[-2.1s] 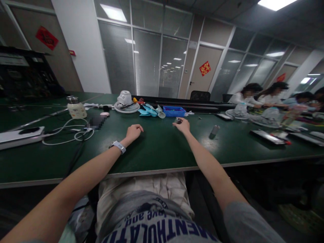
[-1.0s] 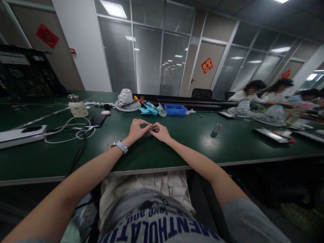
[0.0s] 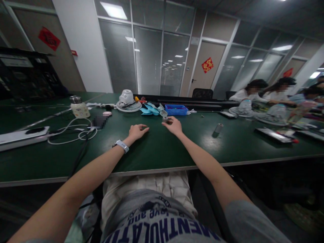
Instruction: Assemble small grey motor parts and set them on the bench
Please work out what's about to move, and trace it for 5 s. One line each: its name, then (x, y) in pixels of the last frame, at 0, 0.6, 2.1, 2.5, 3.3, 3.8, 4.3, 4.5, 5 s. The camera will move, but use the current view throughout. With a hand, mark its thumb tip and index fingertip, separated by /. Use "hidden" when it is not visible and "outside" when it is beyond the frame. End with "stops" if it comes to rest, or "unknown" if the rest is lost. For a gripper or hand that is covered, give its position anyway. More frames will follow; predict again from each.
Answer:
small grey cylindrical motor housing: (168, 122) (197, 123) (196, 124) (196, 124) (196, 124) (197, 123) (155, 128) (154, 130) (153, 130)
left hand: (148, 128)/(146, 127) (146, 127)/(146, 127) (144, 127)/(144, 126) (144, 127)/(144, 127) (144, 128)/(145, 127) (144, 128)/(145, 126) (153, 125)/(147, 116) (153, 126)/(149, 118) (150, 122)/(146, 118)
right hand: (162, 124)/(166, 119) (194, 125)/(200, 123) (197, 118)/(194, 115) (197, 120)/(196, 116) (197, 120)/(196, 117) (193, 124)/(198, 120) (149, 133)/(151, 119) (149, 134)/(150, 121) (148, 135)/(150, 122)

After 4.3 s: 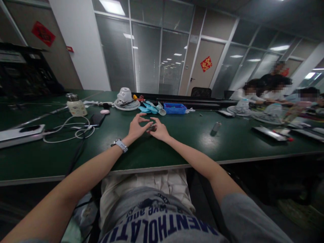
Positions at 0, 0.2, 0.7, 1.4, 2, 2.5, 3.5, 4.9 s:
small grey cylindrical motor housing: (153, 126) (152, 128) (151, 128) (199, 119) (198, 124) (198, 124) (198, 124) (150, 128)
left hand: (151, 123)/(146, 115) (151, 125)/(148, 117) (148, 121)/(144, 117) (149, 129)/(146, 126) (135, 127)/(140, 126) (136, 127)/(141, 127) (136, 127)/(141, 127) (149, 122)/(147, 118)
right hand: (148, 132)/(150, 118) (147, 133)/(148, 119) (146, 133)/(148, 121) (196, 121)/(203, 115) (159, 123)/(156, 117) (165, 121)/(159, 120) (197, 119)/(200, 115) (143, 132)/(147, 129)

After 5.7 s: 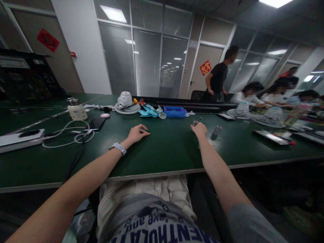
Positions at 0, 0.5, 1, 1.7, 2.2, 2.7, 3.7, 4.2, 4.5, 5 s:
small grey cylindrical motor housing: (195, 124) (195, 125) (195, 127) (195, 127) (195, 127) (196, 125) (150, 129) (182, 121) (188, 123) (198, 127)
tiny metal pin: (147, 135) (147, 135) (147, 135) (197, 119) hidden hidden hidden hidden hidden hidden
left hand: (149, 134)/(146, 130) (142, 124)/(140, 124) (139, 124)/(138, 124) (139, 125)/(138, 124) (140, 125)/(139, 125) (140, 126)/(139, 125) (146, 122)/(141, 118) (149, 133)/(147, 128) (142, 127)/(143, 125) (135, 130)/(139, 130)
right hand: (191, 125)/(197, 126) (186, 121)/(193, 114) (148, 137)/(144, 136) (199, 120)/(197, 119) (198, 122)/(196, 121) (193, 126)/(197, 124) (146, 133)/(148, 121) (179, 121)/(184, 114) (196, 126)/(201, 122) (150, 133)/(148, 125)

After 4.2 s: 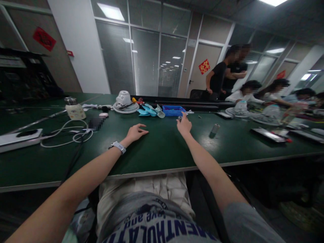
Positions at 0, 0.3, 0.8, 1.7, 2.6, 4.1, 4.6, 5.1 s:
small grey cylindrical motor housing: (180, 119) (186, 122) (197, 126) (197, 126) (197, 123) (178, 119) (188, 123) (197, 126)
left hand: (148, 132)/(146, 127) (141, 126)/(142, 124) (134, 129)/(138, 129) (135, 129)/(139, 129) (135, 129)/(139, 129) (147, 132)/(145, 125) (141, 124)/(140, 122) (139, 124)/(139, 124)
right hand: (178, 120)/(182, 113) (195, 125)/(199, 120) (149, 132)/(147, 124) (200, 120)/(197, 117) (194, 126)/(200, 120) (176, 121)/(180, 112) (196, 126)/(201, 121) (144, 137)/(140, 134)

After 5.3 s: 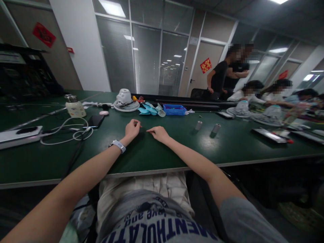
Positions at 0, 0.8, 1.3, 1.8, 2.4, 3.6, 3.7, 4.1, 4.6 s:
small grey cylindrical motor housing: (198, 126) (198, 126) (198, 123) (153, 126) (151, 129) (181, 118) (189, 122) (191, 124) (194, 125)
tiny metal pin: (147, 132) (199, 117) hidden hidden hidden hidden hidden hidden (145, 133)
left hand: (139, 123)/(140, 123) (140, 123)/(140, 123) (140, 123)/(140, 123) (148, 123)/(142, 118) (150, 125)/(147, 119) (148, 132)/(144, 128) (148, 131)/(145, 128) (144, 124)/(143, 125) (142, 125)/(142, 125)
right hand: (151, 132)/(145, 131) (201, 119)/(199, 117) (195, 124)/(202, 119) (149, 130)/(152, 116) (145, 133)/(147, 120) (179, 121)/(185, 112) (188, 124)/(193, 116) (185, 121)/(189, 112) (148, 135)/(143, 134)

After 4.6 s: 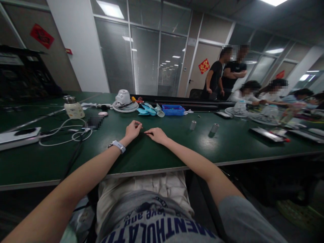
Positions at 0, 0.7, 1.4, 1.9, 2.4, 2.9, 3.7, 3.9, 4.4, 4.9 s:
small grey cylindrical motor housing: (192, 126) (192, 126) (192, 126) (172, 120) (150, 128) (149, 127) (177, 126) (183, 126) (197, 125) hidden
tiny metal pin: (144, 133) (192, 117) hidden hidden hidden hidden hidden hidden (144, 133) (187, 114)
left hand: (141, 125)/(141, 125) (142, 125)/(141, 125) (142, 125)/(141, 125) (146, 124)/(142, 122) (149, 126)/(149, 121) (144, 121)/(144, 119) (147, 130)/(144, 126) (144, 125)/(142, 123) (141, 124)/(141, 123) (141, 124)/(141, 123)
right hand: (147, 135)/(142, 134) (194, 119)/(192, 117) (192, 121)/(194, 117) (166, 122)/(170, 112) (146, 133)/(146, 120) (144, 133)/(146, 119) (195, 124)/(201, 120) (193, 123)/(200, 115) (145, 134)/(141, 134) (188, 115)/(187, 113)

